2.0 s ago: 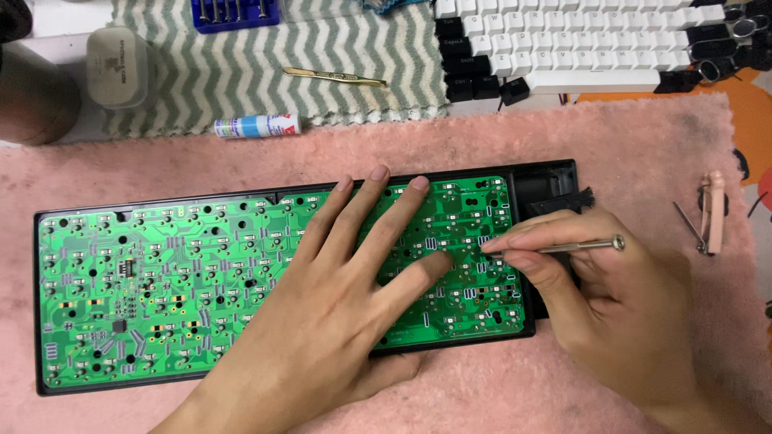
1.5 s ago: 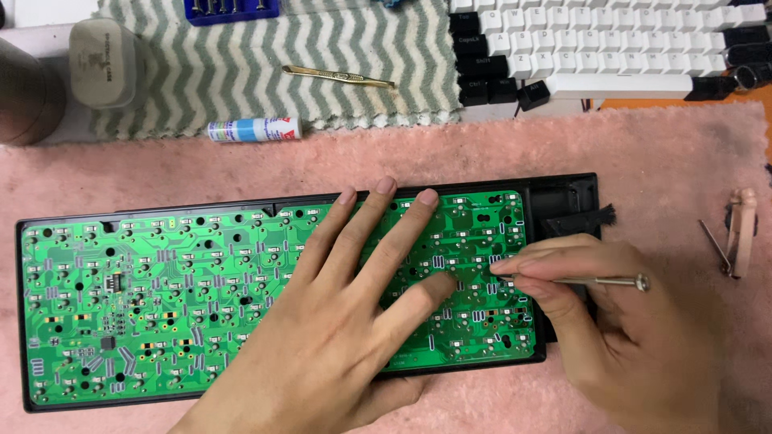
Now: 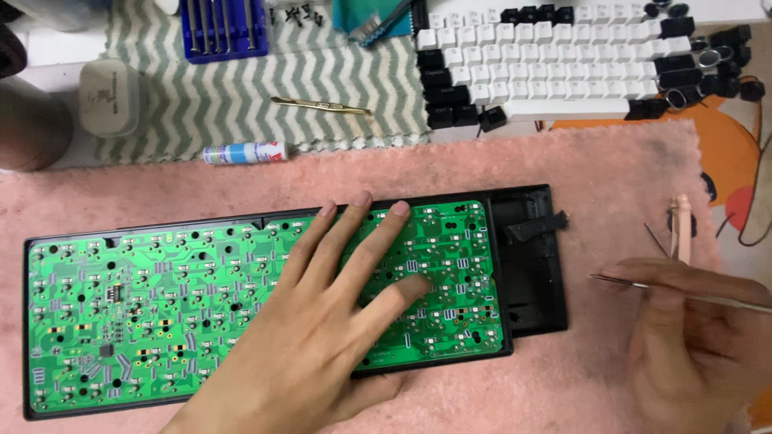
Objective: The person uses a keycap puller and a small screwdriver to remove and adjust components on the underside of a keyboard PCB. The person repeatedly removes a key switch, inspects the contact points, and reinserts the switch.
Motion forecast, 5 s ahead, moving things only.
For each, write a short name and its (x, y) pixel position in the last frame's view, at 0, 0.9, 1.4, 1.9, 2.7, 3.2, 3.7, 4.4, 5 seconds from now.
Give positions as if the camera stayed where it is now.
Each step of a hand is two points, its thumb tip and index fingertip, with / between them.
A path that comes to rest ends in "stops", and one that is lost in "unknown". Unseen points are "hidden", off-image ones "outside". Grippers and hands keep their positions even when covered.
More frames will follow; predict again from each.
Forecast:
small silver screwdriver: (682, 294) (530, 301) (521, 316) (525, 323) (538, 298) (533, 303) (528, 297) (526, 303) (529, 305)
green keyboard PCB in black frame: (268, 306) (263, 300) (261, 299) (260, 303) stops
left hand: (404, 383)/(421, 293) (414, 378)/(452, 281) (428, 374)/(450, 276) (416, 377)/(450, 277) (410, 383)/(447, 283) (417, 377)/(449, 281) (409, 382)/(447, 281) (414, 383)/(450, 279) (417, 381)/(450, 283)
right hand: (658, 273)/(638, 275) (486, 284)/(499, 281) (478, 284)/(482, 289) (481, 277)/(467, 289) (512, 286)/(492, 294) (510, 285)/(496, 283) (509, 281)/(493, 289) (503, 288)/(495, 296) (512, 288)/(489, 279)

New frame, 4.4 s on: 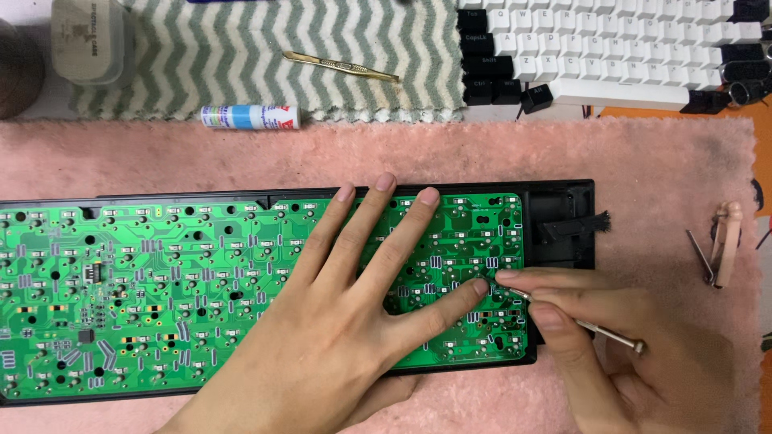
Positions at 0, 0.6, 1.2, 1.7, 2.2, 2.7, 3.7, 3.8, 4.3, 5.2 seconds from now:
small silver screwdriver: (572, 318) (571, 319) hidden hidden hidden hidden (498, 291) (498, 291) (541, 327) (536, 337)
green keyboard PCB in black frame: (258, 295) (260, 297) (257, 299) (255, 297) (256, 298) (265, 297) (266, 292) (266, 291) (271, 289) (282, 292)
left hand: (428, 387)/(485, 284) (432, 386)/(484, 288) (437, 387)/(486, 289) (434, 388)/(485, 291) (429, 389)/(486, 289) (447, 385)/(488, 293) (443, 379)/(481, 290) (438, 383)/(480, 290) (451, 383)/(486, 290) (457, 385)/(495, 293)
right hand: (546, 299)/(535, 306) (553, 298)/(525, 284) (527, 310)/(511, 294) (527, 307)/(528, 310) (516, 305)/(516, 304) (547, 288)/(532, 300) (520, 301)/(513, 293) (525, 302)/(510, 291) (539, 308)/(515, 295) (524, 306)/(505, 292)

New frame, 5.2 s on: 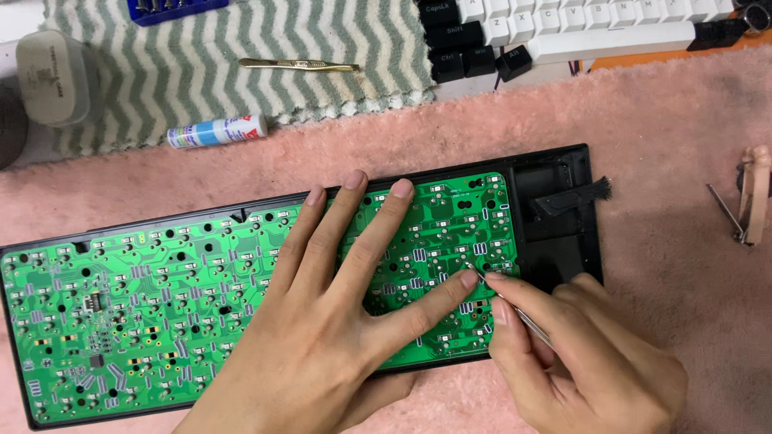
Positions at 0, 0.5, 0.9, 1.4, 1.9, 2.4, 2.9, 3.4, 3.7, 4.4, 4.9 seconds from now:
small silver screwdriver: (526, 319) (518, 323) (471, 269) hidden hidden hidden hidden hidden hidden hidden hidden
right hand: (511, 287)/(490, 275) (507, 294)/(482, 269) (505, 291)/(481, 271) (511, 296)/(487, 273) (511, 292)/(485, 273) (518, 302)/(485, 274) (514, 300)/(485, 273) (502, 306)/(485, 274) (516, 307)/(490, 278) (520, 305)/(486, 275) (510, 306)/(493, 286)

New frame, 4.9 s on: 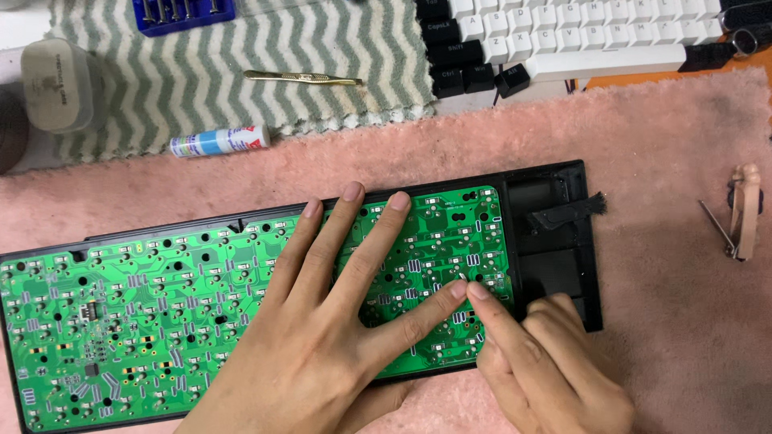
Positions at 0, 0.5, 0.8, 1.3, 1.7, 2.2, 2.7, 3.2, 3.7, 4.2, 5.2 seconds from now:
small silver screwdriver: hidden hidden hidden hidden (687, 265) (694, 269) (701, 274) (707, 278) stops
green keyboard PCB in black frame: (251, 309) (252, 309) (252, 308) (250, 313) (249, 328) (252, 324) (248, 336) (227, 370) (174, 355) (176, 359) (262, 331)
small black brush: (568, 212) (568, 212) (568, 212) (568, 212) (568, 212) (568, 212) (623, 225) (641, 274) hidden hidden (621, 195)
left hand: (446, 390)/(472, 280) (440, 403)/(474, 280) (442, 400)/(472, 280) (446, 385)/(474, 283) (407, 403)/(408, 228) (360, 397)/(351, 212) (362, 407)/(360, 233) outside/(384, 241) outside/(397, 225) outside/(382, 214) (378, 420)/(383, 229)
right hand: (506, 320)/(489, 299) (513, 315)/(483, 289) (514, 314)/(483, 285) (516, 319)/(490, 284) (695, 272)/(688, 238) (611, 230)/(623, 168) (629, 249)/(641, 236) (685, 304)/(667, 279) (603, 316)/(570, 301) (606, 314)/(580, 304) (693, 233)/(697, 197)

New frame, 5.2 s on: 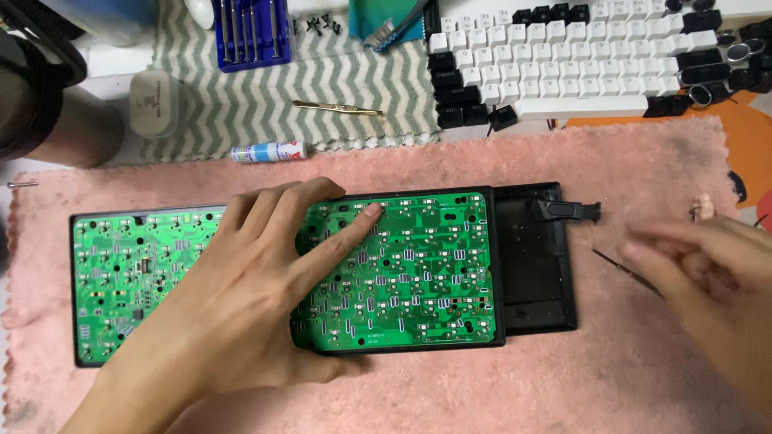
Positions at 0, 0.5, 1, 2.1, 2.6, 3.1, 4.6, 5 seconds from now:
small silver screwdriver: (639, 278) (655, 287) (660, 278) (508, 236) (507, 244) (509, 244) (507, 245) (503, 248)
left hand: (363, 368)/(377, 208) (427, 370)/(442, 265) (419, 354)/(437, 266) (413, 356)/(435, 269) (413, 352)/(427, 276) (411, 350)/(429, 274) (413, 348)/(429, 275) (409, 354)/(428, 273)
right hand: (630, 248)/(633, 220) (662, 294)/(660, 283) (666, 306)/(644, 311) (483, 251)/(502, 239) (481, 257)/(498, 244) (481, 258)/(500, 245) (485, 257)/(505, 247) (478, 256)/(489, 253)

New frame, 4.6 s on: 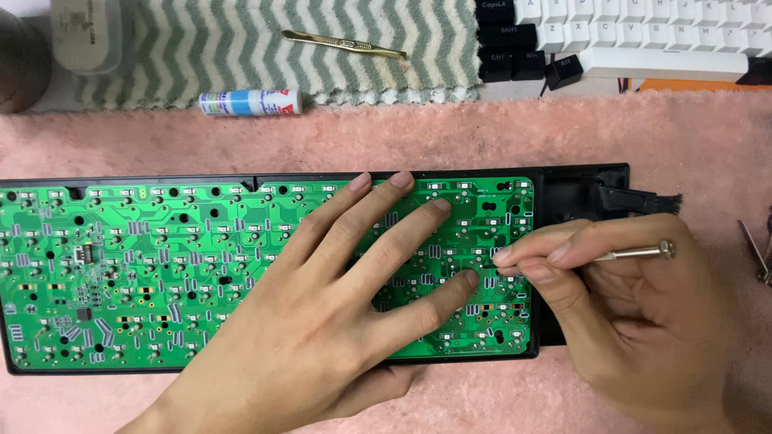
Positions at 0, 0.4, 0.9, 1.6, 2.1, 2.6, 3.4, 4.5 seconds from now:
small silver screwdriver: (584, 258) (578, 262) (553, 254) (559, 262) (572, 264) (573, 265) (580, 258) (569, 296)
green keyboard PCB in black frame: (265, 270) (264, 273) (266, 277) (241, 304) (254, 284) stops
left hand: (441, 372)/(469, 286) (431, 373)/(467, 283) (431, 374)/(470, 287) (465, 393)/(481, 228) (460, 388)/(489, 202) (458, 386)/(488, 200) stops
right hand: (536, 261)/(571, 254) (530, 261)/(548, 261) (522, 250)/(513, 261) (508, 258)/(513, 266) (517, 259)/(530, 267) (512, 257)/(528, 266) (518, 258)/(538, 259) (514, 265)/(518, 280)

